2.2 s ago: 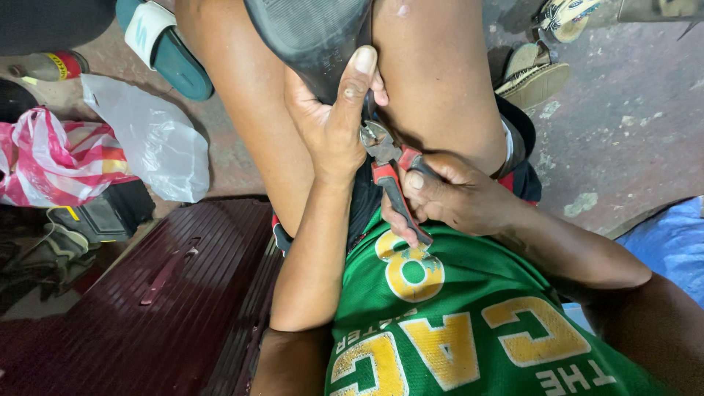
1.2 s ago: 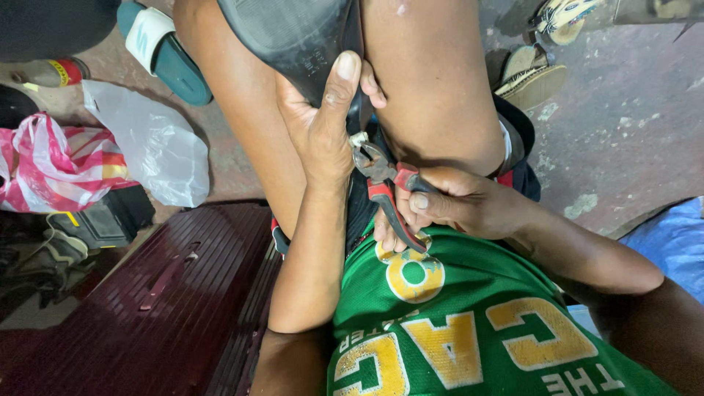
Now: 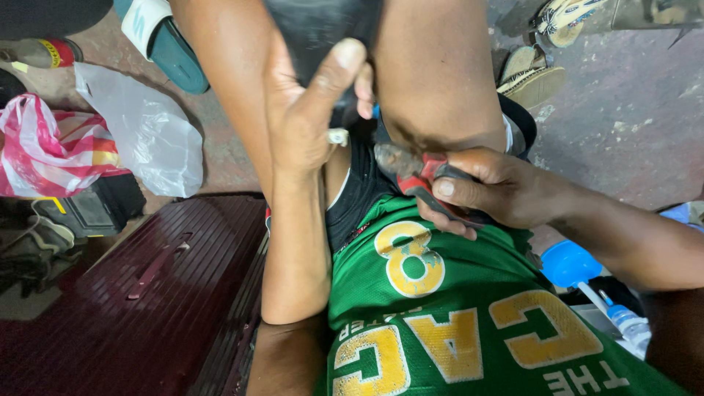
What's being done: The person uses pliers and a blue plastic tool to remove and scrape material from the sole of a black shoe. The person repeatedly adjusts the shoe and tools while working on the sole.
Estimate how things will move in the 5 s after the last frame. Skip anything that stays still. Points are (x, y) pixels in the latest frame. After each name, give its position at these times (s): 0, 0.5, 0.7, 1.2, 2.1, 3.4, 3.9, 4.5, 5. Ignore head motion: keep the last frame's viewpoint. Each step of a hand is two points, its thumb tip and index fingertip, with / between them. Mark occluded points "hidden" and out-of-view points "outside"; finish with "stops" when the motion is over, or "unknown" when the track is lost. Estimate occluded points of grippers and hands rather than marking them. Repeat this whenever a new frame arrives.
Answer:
black pointed high-heeled shoe: (324, 35) outside outside outside outside outside outside outside outside
red and black handled pliers: (421, 176) (461, 77) (471, 2) outside outside outside outside outside outside
left hand: (359, 48)/(332, 2) (308, 3)/outside outside outside outside (224, 30)/(113, 13) (248, 33)/(126, 31) (216, 0)/outside outside
right hand: (433, 188)/(441, 223) (419, 139)/(431, 119) (407, 72)/(440, 36) (318, 36)/outside (295, 1)/outside (290, 8)/outside (302, 13)/outside (307, 12)/outside (265, 25)/outside

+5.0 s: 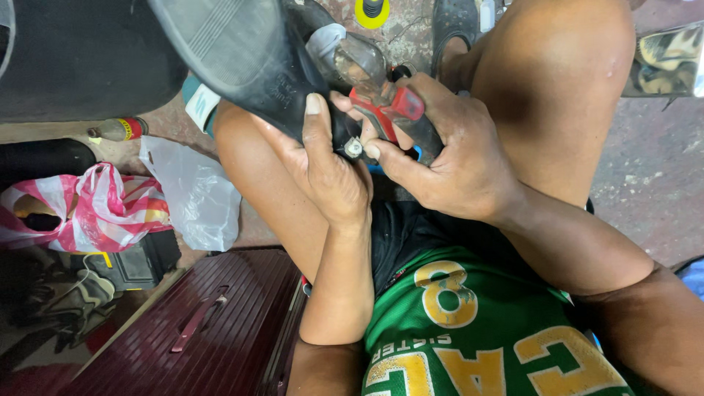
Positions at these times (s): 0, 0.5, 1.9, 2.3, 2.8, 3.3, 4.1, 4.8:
black pointed high-heeled shoe: (253, 66) (200, 84) (138, 182) (133, 180) (135, 195) (133, 210) (154, 221) (162, 245)
red and black handled pliers: (383, 105) (389, 147) (360, 212) (362, 211) (359, 217) (360, 219) (364, 216) (363, 226)
left hand: (312, 104)/(255, 75) (279, 118)/(217, 87) (295, 147)/(172, 112) (297, 150)/(170, 112) (259, 150)/(192, 99) (254, 151)/(199, 124) (269, 166)/(224, 134) (264, 178)/(225, 157)
right hand: (369, 147)/(380, 112) (406, 177)/(374, 179) (390, 234)/(376, 256) (385, 225)/(380, 244) (374, 230)/(385, 248) (376, 230)/(360, 260) (382, 239)/(382, 249) (392, 238)/(395, 255)

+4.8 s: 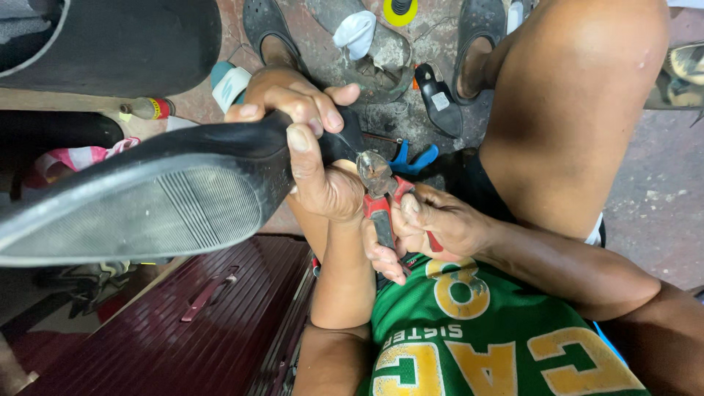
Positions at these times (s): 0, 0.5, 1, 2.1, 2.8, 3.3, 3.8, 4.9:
black pointed high-heeled shoe: (192, 187) (197, 152) (189, 169) (205, 118) (190, 156) (235, 79) (255, 96) (235, 173)
red and black handled pliers: (387, 198) (389, 192) (393, 195) (392, 199) (391, 200) (397, 191) (403, 204) (420, 210)
left hand: (298, 130)/(259, 109) (297, 126)/(276, 81) (305, 140)/(275, 85) (314, 120)/(322, 80) (300, 139)/(301, 100) (334, 104)/(345, 70) (346, 110)/(359, 81) (342, 157)/(353, 89)
right hand: (417, 210)/(417, 233) (412, 198)/(391, 235) (414, 200)/(389, 235) (429, 206)/(425, 248) (420, 204)/(423, 243) (428, 196)/(430, 243) (433, 206)/(431, 252) (443, 229)/(459, 249)

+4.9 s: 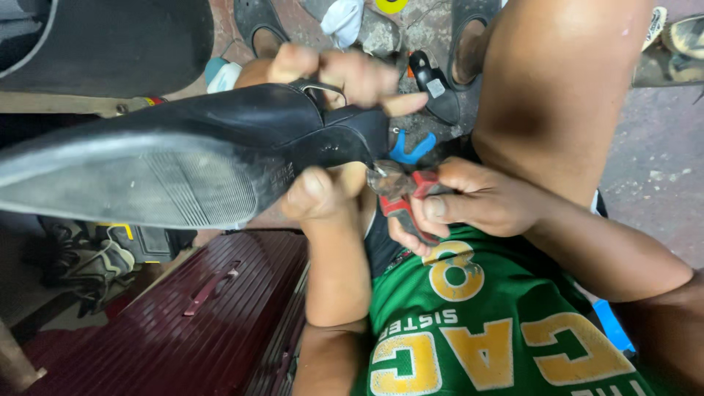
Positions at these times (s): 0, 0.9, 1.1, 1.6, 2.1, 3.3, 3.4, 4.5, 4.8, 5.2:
black pointed high-heeled shoe: (204, 160) (372, 284) (374, 271) (380, 262) (389, 258) (407, 234) (408, 235) (359, 237) (361, 232) (361, 227)
red and black handled pliers: (406, 195) (474, 272) (473, 262) (472, 257) (467, 251) (460, 219) (461, 218) (475, 245) (462, 233) (457, 225)
left hand: (315, 140)/(325, 68) (433, 246)/(455, 249) (442, 232)/(463, 237) (441, 217)/(459, 225) (435, 205)/(458, 211) (417, 172)/(444, 171) (416, 173)/(445, 168) (409, 177)/(439, 199) (414, 169)/(442, 187) (421, 160)/(443, 180)
right hand: (427, 212)/(448, 234) (492, 282)/(516, 301) (482, 276)/(512, 297) (485, 266)/(517, 283) (484, 259)/(518, 274) (482, 222)/(504, 248) (483, 223)/(488, 251) (490, 261)/(490, 281) (480, 246)/(501, 268) (483, 232)/(498, 270)

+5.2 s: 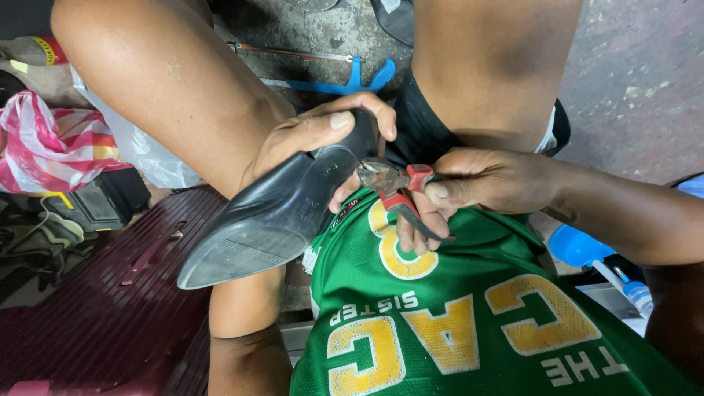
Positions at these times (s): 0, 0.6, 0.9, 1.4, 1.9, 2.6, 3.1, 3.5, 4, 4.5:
black pointed high-heeled shoe: (284, 206) (306, 203) (320, 206) (346, 209) (317, 226) (261, 212) (290, 208) (316, 206) (330, 199) (321, 208)
red and black handled pliers: (405, 188) (411, 187) (408, 183) (401, 185) (404, 195) (413, 189) (408, 181) (413, 185) (395, 177) (400, 183)
left hand: (347, 116)/(384, 136) (352, 108)/(398, 128) (339, 111)/(393, 114) (333, 138)/(379, 108) (325, 135)/(385, 131) (341, 119)/(377, 145) (332, 104)/(375, 122) (291, 123)/(344, 89) (290, 128)/(342, 76) (300, 140)/(347, 91)
right hand: (432, 196)/(451, 234) (430, 202)/(462, 218) (428, 197)/(460, 214) (417, 199)/(446, 219) (439, 214)/(454, 244) (440, 189)/(471, 223) (423, 189)/(465, 211) (445, 205)/(453, 240) (430, 187)/(446, 216) (434, 188)/(452, 224)

